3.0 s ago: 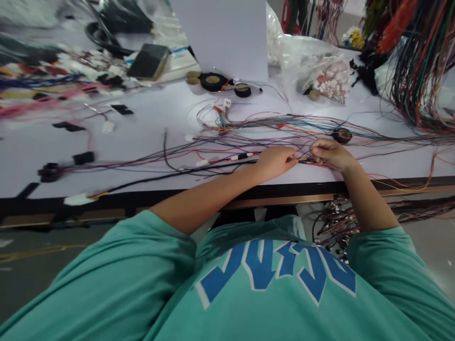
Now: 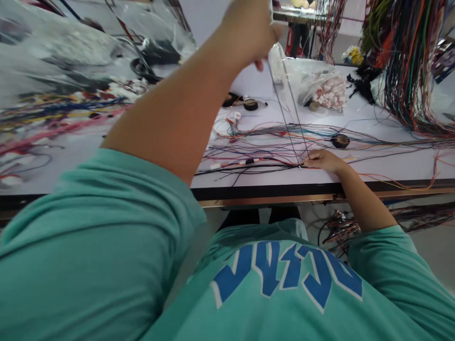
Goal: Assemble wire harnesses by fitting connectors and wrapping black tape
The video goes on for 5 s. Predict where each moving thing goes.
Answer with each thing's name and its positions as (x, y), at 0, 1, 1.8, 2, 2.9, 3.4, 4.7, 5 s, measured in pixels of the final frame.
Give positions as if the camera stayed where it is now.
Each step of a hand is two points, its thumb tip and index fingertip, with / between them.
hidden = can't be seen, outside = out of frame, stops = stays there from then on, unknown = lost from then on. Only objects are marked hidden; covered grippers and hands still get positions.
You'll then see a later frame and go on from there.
purple and red wire harness with black connector: (227, 152) (227, 152) (227, 152) (227, 152) (181, 163) (198, 188) (217, 167) (219, 164)
single black wire: (283, 109) (327, 93) (207, 163) (201, 147) (200, 162) (207, 175) (210, 184) (210, 184)
black-taped harness with white connectors: (249, 167) (268, 167) (148, 185) stops
left hand: (290, 35)/(277, 31) outside/(390, 37) outside outside (114, 177)/(116, 171) (58, 216)/(98, 176) (114, 212)/(156, 178) (126, 210)/(163, 179)
right hand: (303, 165)/(306, 168) (303, 167)/(302, 167) (306, 164)/(312, 166) (295, 142)/(302, 143) (128, 177)/(137, 186) (119, 191)/(120, 196) (166, 198)/(178, 208) (165, 200)/(179, 210)

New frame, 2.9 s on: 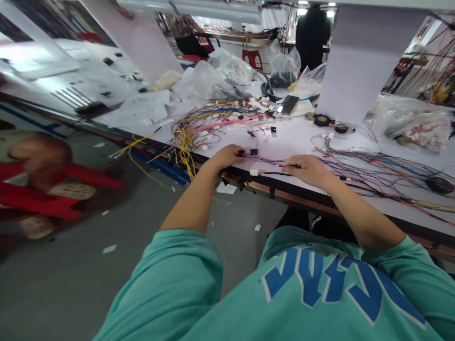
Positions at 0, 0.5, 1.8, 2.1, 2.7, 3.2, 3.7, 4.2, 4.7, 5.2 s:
purple and red wire harness with black connector: (274, 162) (296, 187) (317, 176) (319, 174) (321, 174) (319, 173) (302, 142) (308, 128) (330, 128) (365, 115)
single black wire: (299, 167) (310, 180) (315, 188) (315, 188) (316, 187) (315, 186) hidden hidden hidden hidden
black-taped harness with white connectors: (343, 180) (343, 180) (343, 180) (343, 180) (343, 180) (343, 180) (343, 180) (343, 180) (343, 180) (352, 182)
left hand: (250, 162)/(247, 158) (279, 185)/(283, 166) (301, 193)/(308, 176) (306, 194)/(311, 178) (310, 196)/(317, 183) (304, 192)/(310, 177) (277, 119)/(282, 116) (240, 105)/(258, 99) (323, 164)/(320, 165) (322, 176)/(318, 177)
right hand: (282, 169)/(280, 175) (299, 179)/(288, 181) (318, 193)/(313, 201) (318, 194)/(313, 203) (316, 195)/(311, 205) (314, 190)/(310, 195) (303, 157)/(301, 161) (309, 148)/(312, 149) (321, 142)/(324, 142) (359, 124)/(352, 130)

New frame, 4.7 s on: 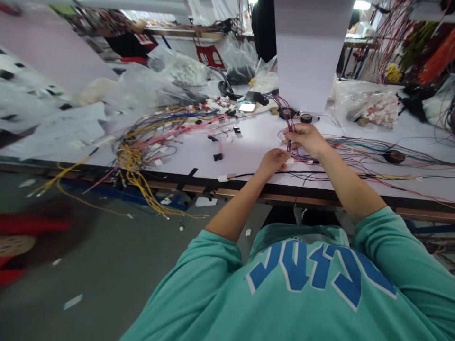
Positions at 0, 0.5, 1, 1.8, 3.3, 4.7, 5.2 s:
purple and red wire harness with black connector: (289, 118) (319, 101) (306, 114) (308, 118) (361, 87) (339, 83) (358, 81)
black-taped harness with white connectors: (302, 169) (311, 169) (317, 168) (319, 167) (322, 165) (316, 170) (320, 172)
left hand: (291, 156)/(288, 157) (292, 168)/(288, 170) (303, 164)/(300, 159) (305, 150)/(300, 153) (298, 156)/(300, 157) (306, 156)/(309, 143) (313, 157)/(312, 154)
right hand: (282, 134)/(285, 134) (311, 111)/(308, 117) (299, 119)/(298, 123) (303, 122)/(304, 121) (351, 79)/(358, 79) (300, 108)/(303, 82) (326, 90)/(328, 87)

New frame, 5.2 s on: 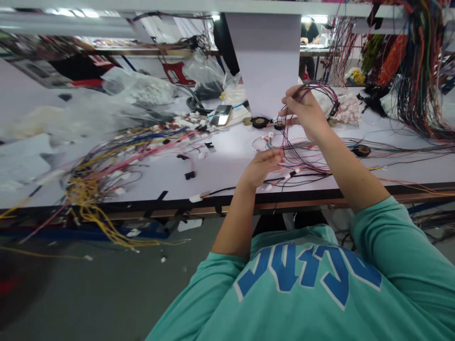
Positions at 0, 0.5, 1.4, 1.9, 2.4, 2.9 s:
purple and red wire harness with black connector: (309, 87) (280, 98) (212, 122) (226, 156) (261, 171) (255, 165)
left hand: (284, 161)/(283, 158) (285, 183)/(287, 182) (96, 74)/(181, 83) (159, 123)/(175, 134) (196, 169)/(208, 177) (175, 182)/(186, 189)

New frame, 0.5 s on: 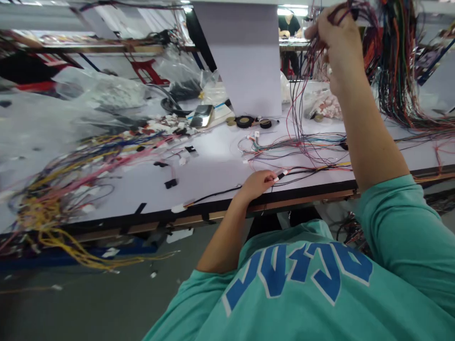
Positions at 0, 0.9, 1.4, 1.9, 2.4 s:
purple and red wire harness with black connector: (259, 94) (184, 124) (206, 160) (247, 173) (241, 167)
left hand: (275, 182)/(277, 181) (22, 72)/(137, 80) (122, 128)/(142, 139) (173, 176)/(189, 184) (151, 193)/(164, 199)

